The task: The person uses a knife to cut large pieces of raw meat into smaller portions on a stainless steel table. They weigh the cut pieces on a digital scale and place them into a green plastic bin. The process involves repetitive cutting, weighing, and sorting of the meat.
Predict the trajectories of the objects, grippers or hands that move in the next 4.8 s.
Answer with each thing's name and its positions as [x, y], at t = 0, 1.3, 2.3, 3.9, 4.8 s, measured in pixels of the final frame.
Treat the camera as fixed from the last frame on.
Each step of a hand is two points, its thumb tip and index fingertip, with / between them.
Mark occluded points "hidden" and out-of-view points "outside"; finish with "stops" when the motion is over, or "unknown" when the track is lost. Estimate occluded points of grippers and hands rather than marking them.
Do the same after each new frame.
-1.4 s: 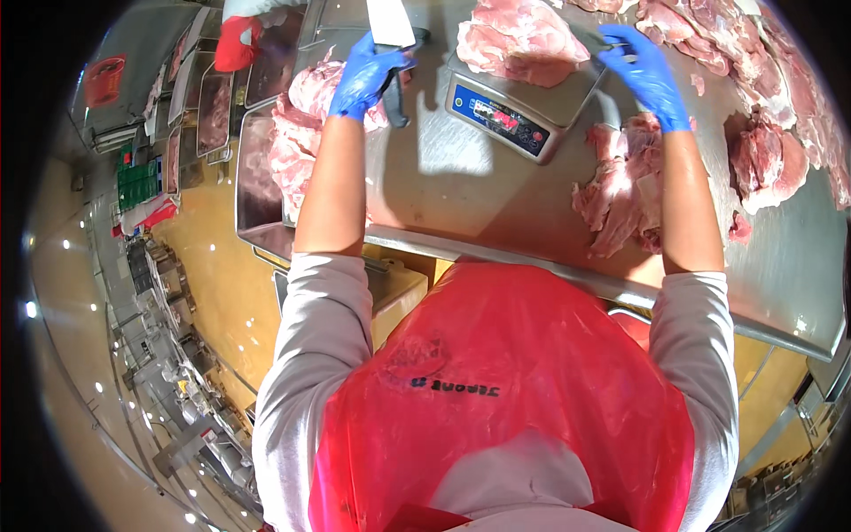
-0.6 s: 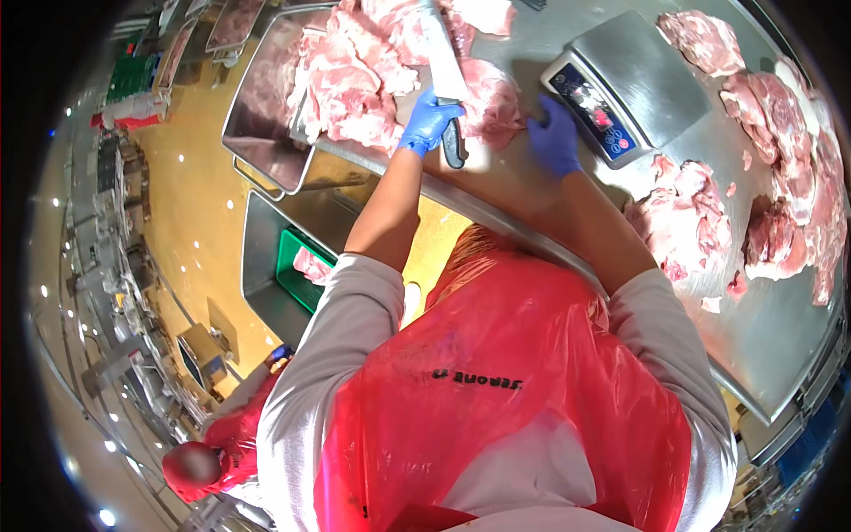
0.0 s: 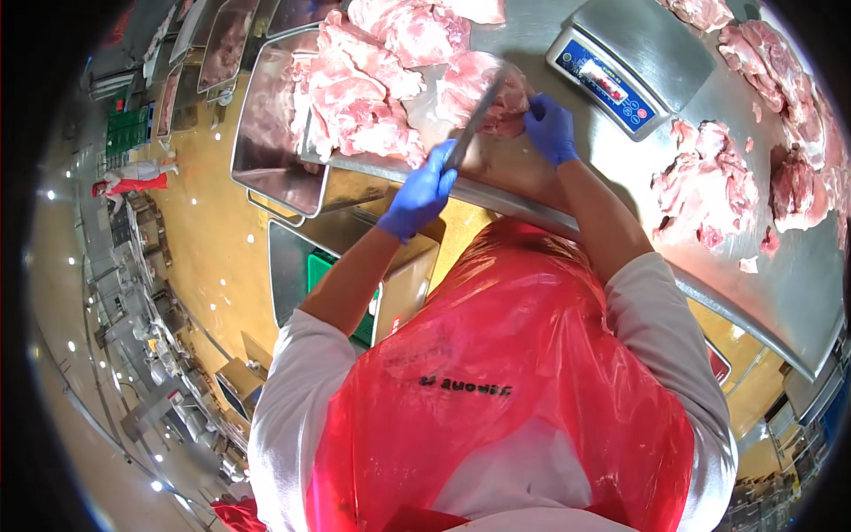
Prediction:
large black-handled butcher knife: [472, 126] [484, 130] [513, 123] [508, 127] [478, 63]
rounded cut of raw meat: [481, 93] [484, 93] [494, 88] [487, 85] [524, 103]
left hand: [451, 177]/[453, 143] [443, 173]/[463, 141] [476, 151]/[507, 125] [522, 148]/[521, 91] [492, 99]/[494, 78]
right hand: [527, 112]/[529, 107] [521, 109]/[529, 109] [516, 150]/[514, 136] [432, 48]/[437, 47] [555, 105]/[552, 98]

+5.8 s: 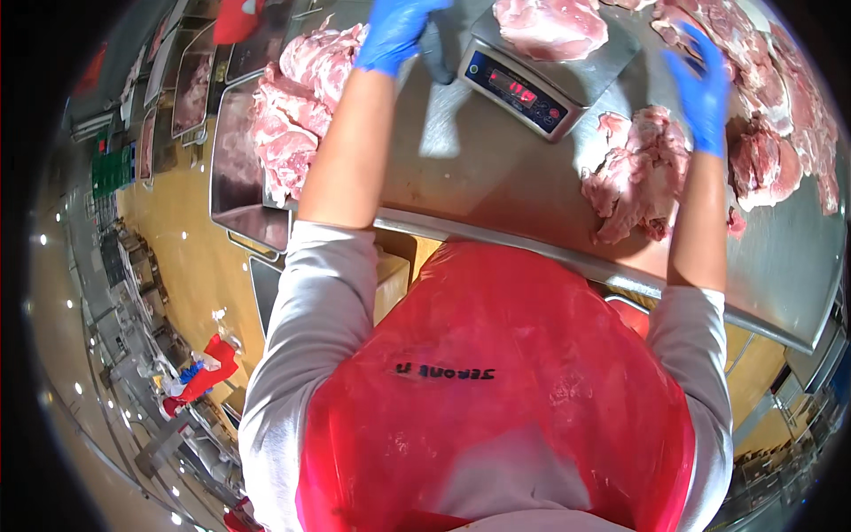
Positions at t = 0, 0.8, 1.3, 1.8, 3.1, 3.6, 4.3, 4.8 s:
large black-handled butcher knife: [432, 33] [391, 65] outside [349, 90] [152, 115] [383, 397] [423, 279] [418, 302]
black-handled honing steel: outside outside outside outside [377, 59] [521, 318] [504, 256] [436, 261]
left hand: [435, 10]/outside [414, 97]/[412, 72] [507, 24]/outside [366, 132]/[370, 125] [252, 180]/[270, 171] [399, 404]/[409, 392] [396, 316]/[398, 302] [397, 343]/[399, 310]
right hand: [663, 47]/[675, 26] [579, 24]/[580, 3] [592, 41]/[592, 21] [420, 21]/[421, 12] [764, 276]/[782, 271] [724, 400]/[740, 409] [552, 307]/[571, 300] [480, 294]/[495, 289]

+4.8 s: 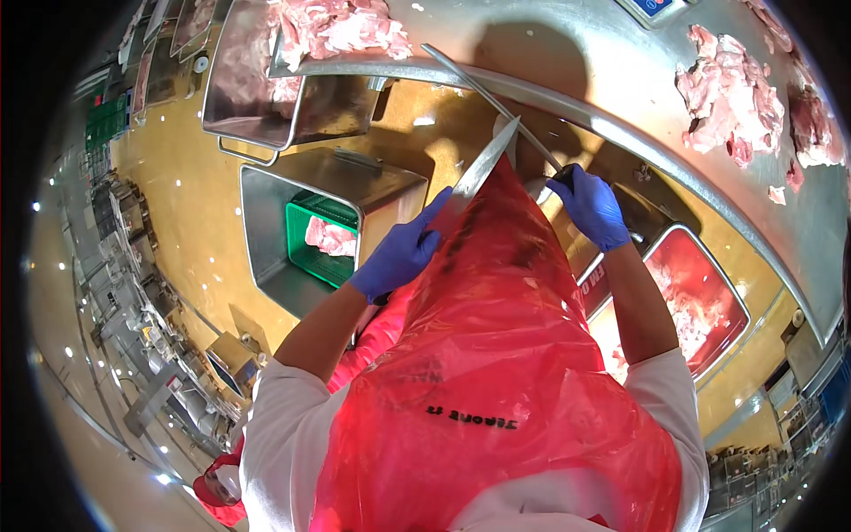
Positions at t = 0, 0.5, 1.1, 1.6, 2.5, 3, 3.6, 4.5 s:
large black-handled butcher knife: [472, 180] [542, 84] outside outside outside hidden hidden outside
black-handled honing steel: [512, 120] [506, 106] [516, 39] outside outside stops
left hand: [434, 236]/[444, 190] [494, 144]/[506, 103] [512, 34]/[515, 3] outside outside unknown
right hand: [551, 184]/[567, 183] [548, 181]/[563, 180] [536, 118]/[536, 132] outside outside outside outside outside

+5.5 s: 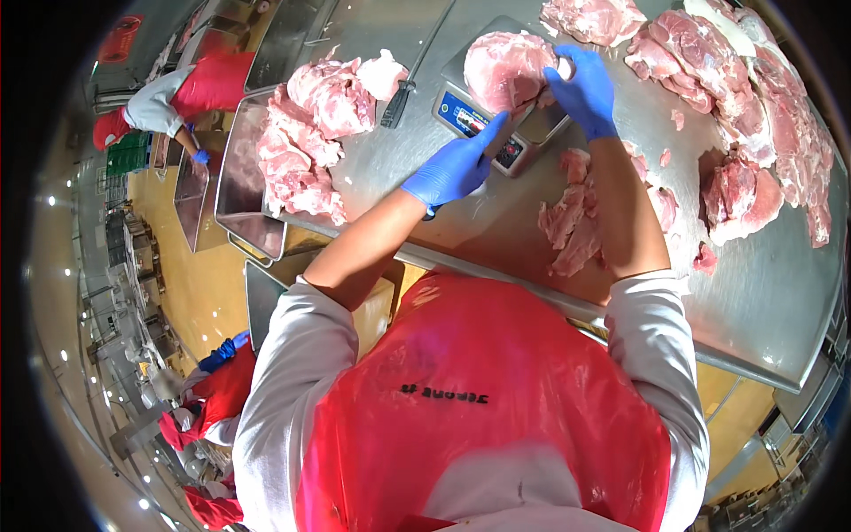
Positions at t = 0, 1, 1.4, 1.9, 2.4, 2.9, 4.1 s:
large black-handled butcher knife: [512, 122] [565, 68] [553, 91] [389, 119] [358, 136] [449, 104] [479, 107]
rounded cut of raw meat: [509, 69] [527, 56] [525, 65] [525, 65] [525, 65] [525, 65] [496, 60]
fatty meat trimming: [556, 80] [581, 90] [586, 91] [719, 143] hidden hidden hidden
left hand: [484, 162]/[502, 111] [546, 104]/[554, 88] [522, 126]/[543, 86] [400, 149]/[381, 91] [367, 174]/[342, 125] [446, 141]/[437, 92] [468, 158]/[459, 107]
right hand: [564, 67]/[568, 50] [578, 87]/[588, 80] [582, 86]/[589, 80] [729, 135]/[745, 118] [745, 211]/[760, 191] [603, 95]/[602, 82] [521, 77]/[519, 62]

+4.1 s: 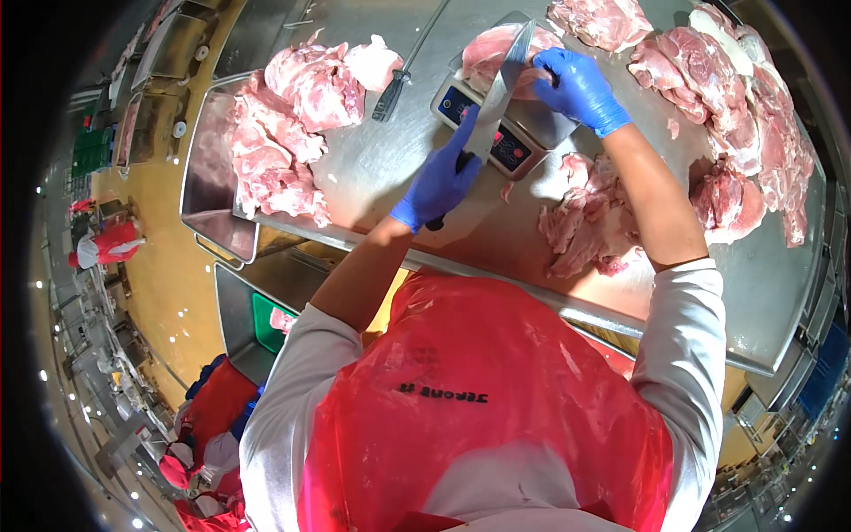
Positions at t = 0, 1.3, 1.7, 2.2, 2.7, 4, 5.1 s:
large black-handled butcher knife: [492, 109] [550, 115] [576, 185] [506, 145] [495, 29] [314, 255] [298, 204]
rounded cut of raw meat: [508, 59] [513, 68] [536, 74] [536, 74] [557, 71] [599, 18] [599, 18]
ragged slab of raw meat: hidden hidden hidden hidden hidden [318, 102] [417, 112]
small meat scrap: hidden hidden [595, 38] [670, 224] hidden hidden hidden
left hand: [477, 162]/[470, 107] [550, 137]/[548, 90] [544, 230]/[556, 177] [487, 209]/[486, 182] [515, 91]/[531, 75] [338, 297]/[329, 281] [319, 239]/[310, 221]
right hand: [536, 80]/[536, 64] [536, 56]/[545, 59] [582, 12]/[580, 3] [676, 225]/[678, 220] [595, 79]/[601, 58] [349, 119]/[349, 97] [449, 112]/[440, 38]

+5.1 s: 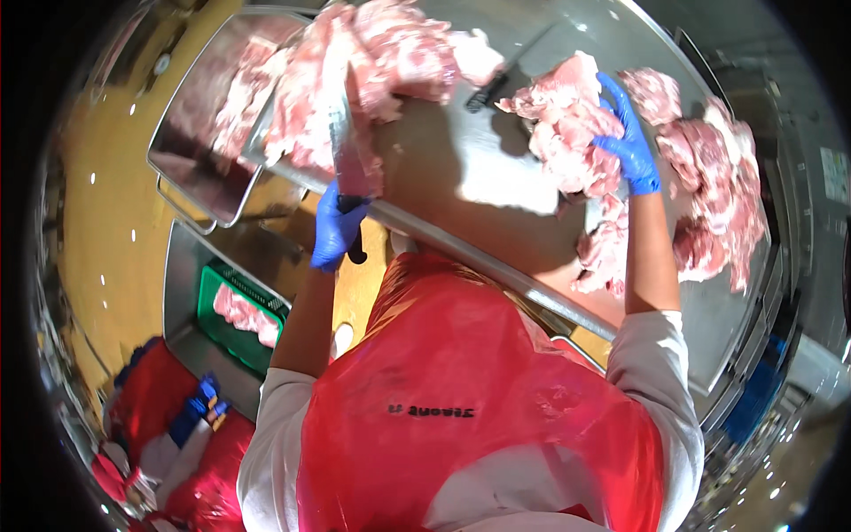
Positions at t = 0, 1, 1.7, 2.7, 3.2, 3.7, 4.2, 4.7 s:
large black-handled butcher knife: [354, 160] [426, 151] [513, 119] [503, 173] [545, 127] [590, 117] [611, 162] [606, 166]
ragged slab of raw meat: [569, 126] [630, 137] [618, 118] [635, 137] [609, 123] [594, 122] [587, 107] [585, 104]
thin strip of meat: hidden hidden [593, 114] [705, 173] hidden hidden hidden hidden
left hand: [364, 207]/[363, 184] [425, 208]/[432, 184] [483, 169]/[487, 139] [496, 197]/[499, 154] [534, 159]/[530, 111] [580, 141]/[587, 103] [595, 185]/[609, 147] [594, 195]/[598, 152]
right hand: [592, 140]/[597, 79] [682, 182]/[683, 171] [595, 118]/[596, 125] [704, 195]/[706, 193] [649, 161]/[659, 129] [640, 153]/[649, 133] [628, 146]/[627, 143] [630, 141]/[632, 134]

